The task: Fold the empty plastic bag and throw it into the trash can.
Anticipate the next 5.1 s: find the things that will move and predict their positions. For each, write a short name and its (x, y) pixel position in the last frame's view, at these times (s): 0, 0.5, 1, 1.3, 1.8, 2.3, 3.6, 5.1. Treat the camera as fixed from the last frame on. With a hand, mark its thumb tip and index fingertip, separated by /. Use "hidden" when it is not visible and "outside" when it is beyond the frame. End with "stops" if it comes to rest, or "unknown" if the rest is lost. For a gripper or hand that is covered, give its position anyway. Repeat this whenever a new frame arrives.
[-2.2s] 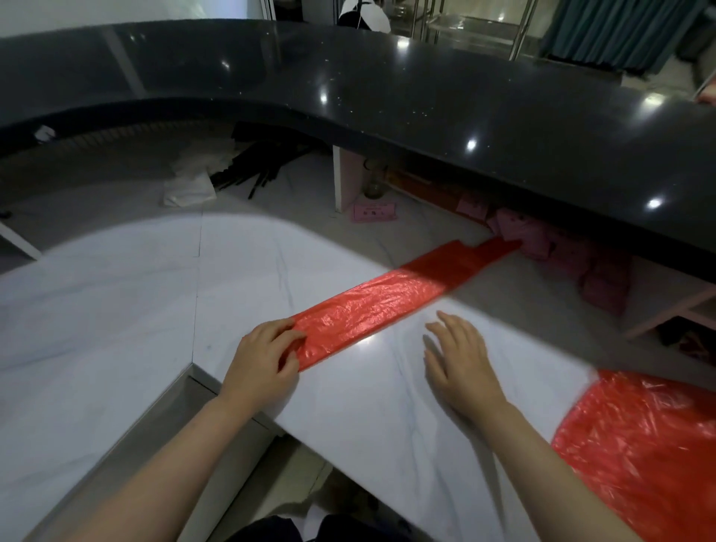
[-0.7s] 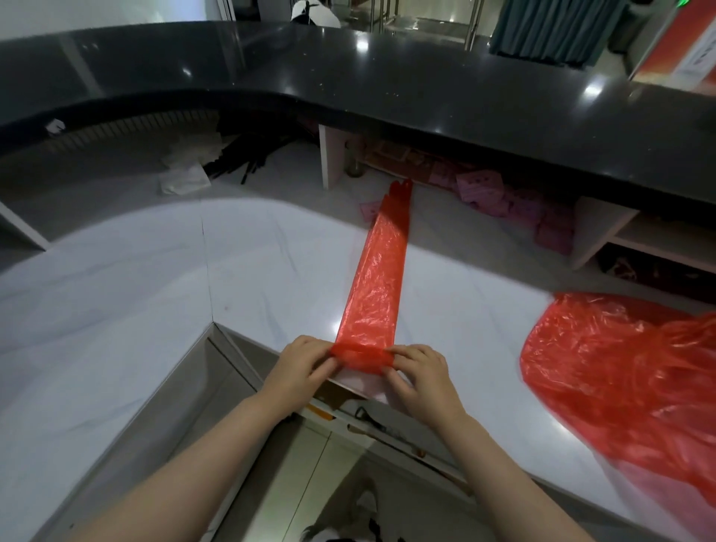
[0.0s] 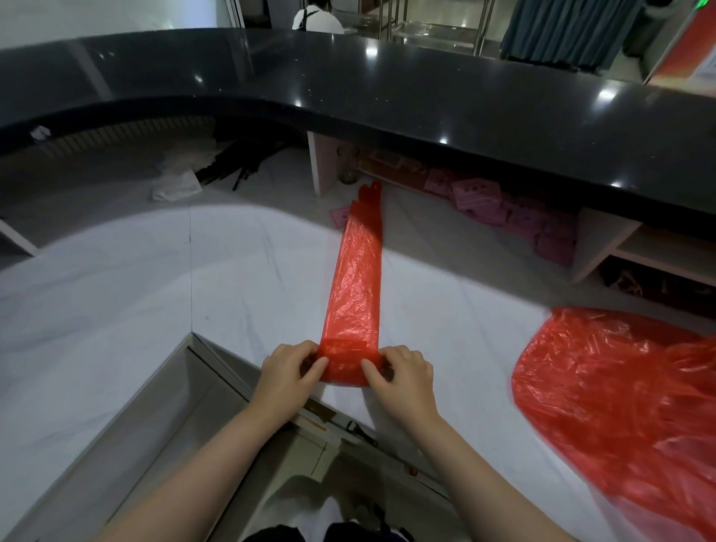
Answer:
left hand: (327, 355)/(325, 361) (328, 355)/(323, 366) (337, 366)/(340, 360) (336, 396)/(336, 360) (335, 395)/(337, 361) (334, 357)/(337, 351) (331, 329)/(325, 323) (331, 388)/(327, 354)
right hand: (365, 356)/(370, 362) (363, 356)/(373, 369) (364, 372)/(365, 360) (361, 396)/(368, 355) (371, 402)/(372, 368) (379, 366)/(379, 349) (382, 339)/(386, 334) (376, 391)/(383, 355)

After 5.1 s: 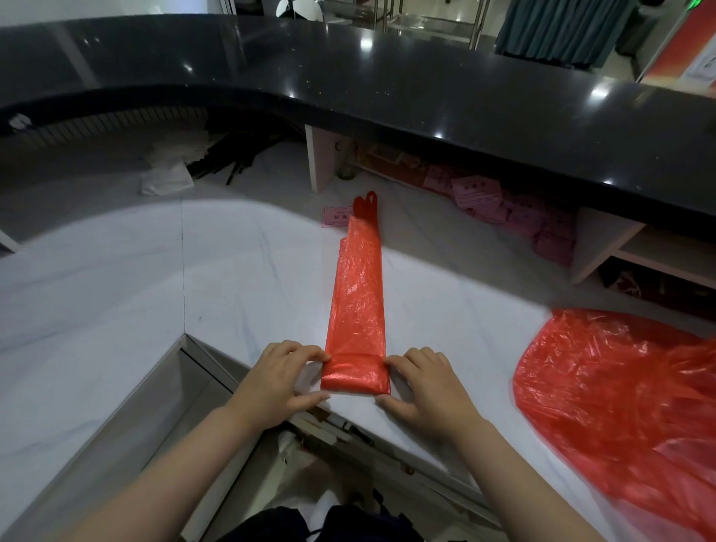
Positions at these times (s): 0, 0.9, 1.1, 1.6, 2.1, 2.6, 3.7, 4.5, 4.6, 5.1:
left hand: (331, 392)/(326, 357) (328, 338)/(320, 346) (328, 337)/(320, 342) (327, 345)/(330, 339) (327, 342)/(330, 340) (331, 378)/(327, 356) (329, 332)/(324, 342) (335, 345)/(334, 340) (336, 344)/(334, 341) (332, 385)/(331, 353)
right hand: (377, 395)/(383, 357) (383, 345)/(392, 370) (384, 343)/(397, 369) (381, 347)/(383, 339) (382, 351)/(386, 339) (386, 390)/(390, 358) (379, 342)/(393, 375) (379, 343)/(383, 337) (382, 344)/(384, 338) (379, 383)/(387, 351)

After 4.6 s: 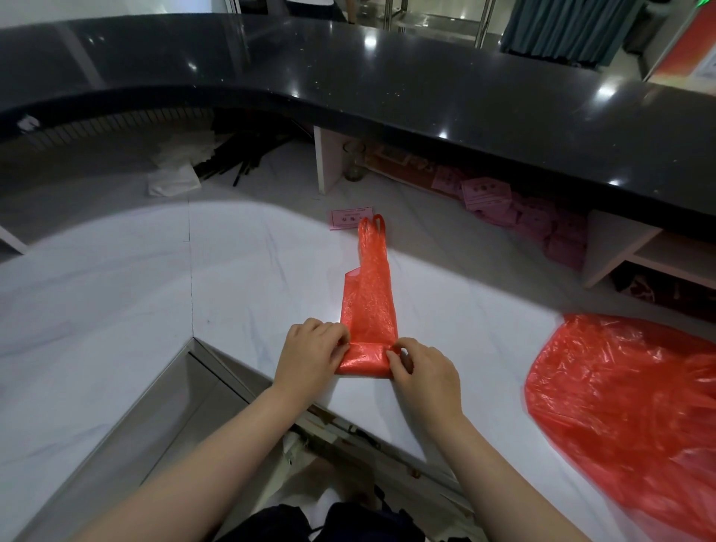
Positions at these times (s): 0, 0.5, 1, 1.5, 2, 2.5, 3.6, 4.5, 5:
red plastic bag: (370, 312) (370, 322) (373, 325) (375, 328) (377, 331) (378, 336) (383, 328) (384, 335) (383, 341)
left hand: (345, 348)/(343, 346) (342, 391)/(340, 358) (340, 363)/(342, 365) (342, 344)/(334, 351) (343, 360)/(349, 356) (356, 390)/(349, 361) (359, 330)/(345, 328) (363, 370)/(360, 347) (363, 344)/(354, 343)
right hand: (392, 349)/(394, 343) (390, 389)/(396, 356) (396, 367)/(399, 378) (393, 352)/(412, 379) (394, 354)/(402, 354) (396, 393)/(405, 365) (404, 337)/(418, 348) (397, 374)/(406, 349) (401, 348)/(413, 371)

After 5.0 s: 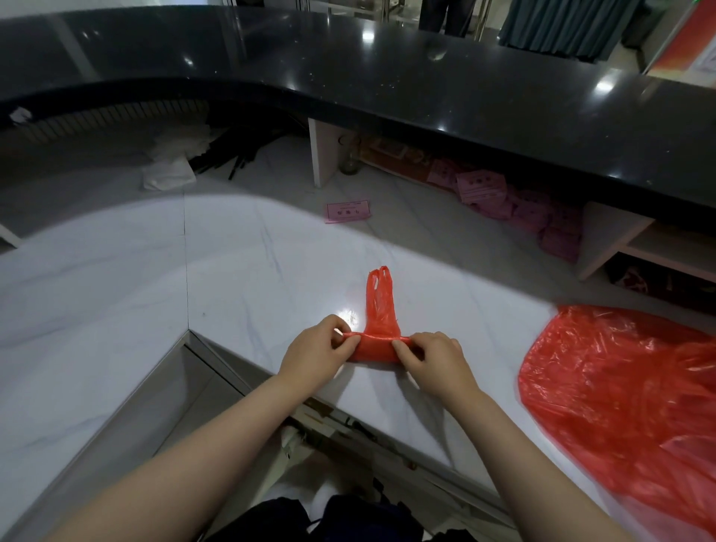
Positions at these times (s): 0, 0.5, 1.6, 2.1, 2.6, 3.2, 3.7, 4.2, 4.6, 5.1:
red plastic bag: (378, 332) (380, 328) (383, 335) (384, 329) (386, 328) (355, 303) (343, 222) (348, 210) (350, 206) (329, 205)
left hand: (358, 335)/(349, 334) (357, 328)/(357, 329) (361, 323)/(353, 327) (362, 321)/(368, 318) (368, 347)/(377, 331) (339, 331)/(345, 306) (328, 239)/(334, 226) (333, 208)/(342, 202) (330, 204)/(339, 190) (388, 259)/(396, 243)
right hand: (395, 339)/(407, 362) (392, 327)/(397, 329) (407, 333)/(420, 360) (405, 332)/(404, 333) (401, 363)/(392, 333) (358, 330)/(358, 294) (335, 240)/(343, 213) (341, 217)/(347, 204) (357, 205)/(362, 195) (431, 276)/(436, 258)

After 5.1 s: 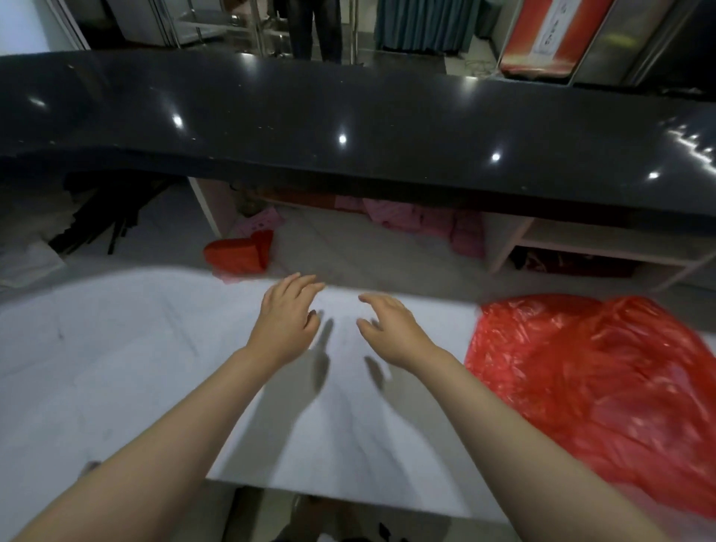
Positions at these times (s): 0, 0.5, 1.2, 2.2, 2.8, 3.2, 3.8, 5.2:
red plastic bag: (599, 391) (599, 391) (612, 402) (395, 352) (394, 369) (426, 373) (436, 398) (381, 342)
left hand: (312, 311)/(318, 288) (476, 406)/(486, 368) (467, 442)/(468, 402) (273, 402)/(282, 377) (208, 350)/(238, 354) (278, 366)/(290, 379) (319, 392)/(323, 393) (223, 363)/(232, 353)
right hand: (361, 317)/(362, 294) (572, 429)/(558, 397) (559, 431)/(586, 402) (386, 364)/(402, 375) (463, 360)/(462, 349) (459, 368)/(443, 337) (457, 380)/(433, 353) (566, 399)/(554, 394)

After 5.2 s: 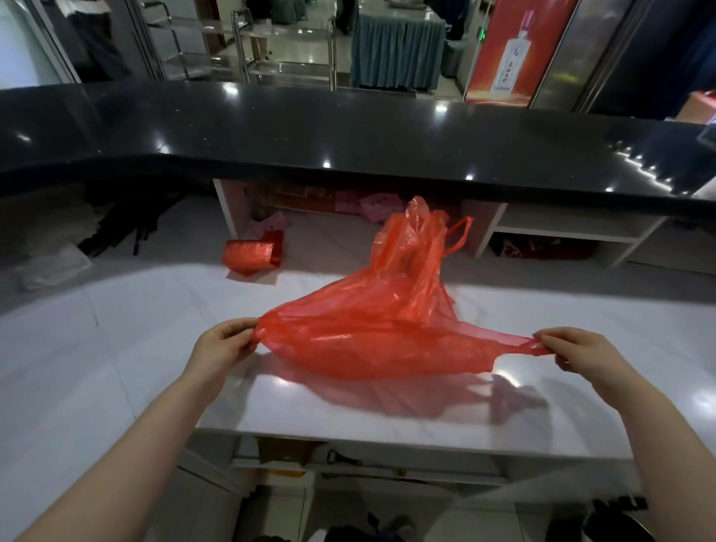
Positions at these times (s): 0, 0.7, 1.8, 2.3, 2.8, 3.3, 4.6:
left hand: (254, 332)/(262, 322) (241, 336)/(249, 321) (213, 356)/(226, 350) (299, 272)/(307, 274) (372, 216)/(367, 222) (380, 243)/(380, 230) (305, 227)/(311, 236)
right hand: (543, 338)/(533, 336) (574, 339)/(568, 334) (570, 354)/(561, 360) (486, 275)/(480, 267) (418, 214)/(421, 222) (414, 222)/(408, 229) (520, 241)/(518, 247)

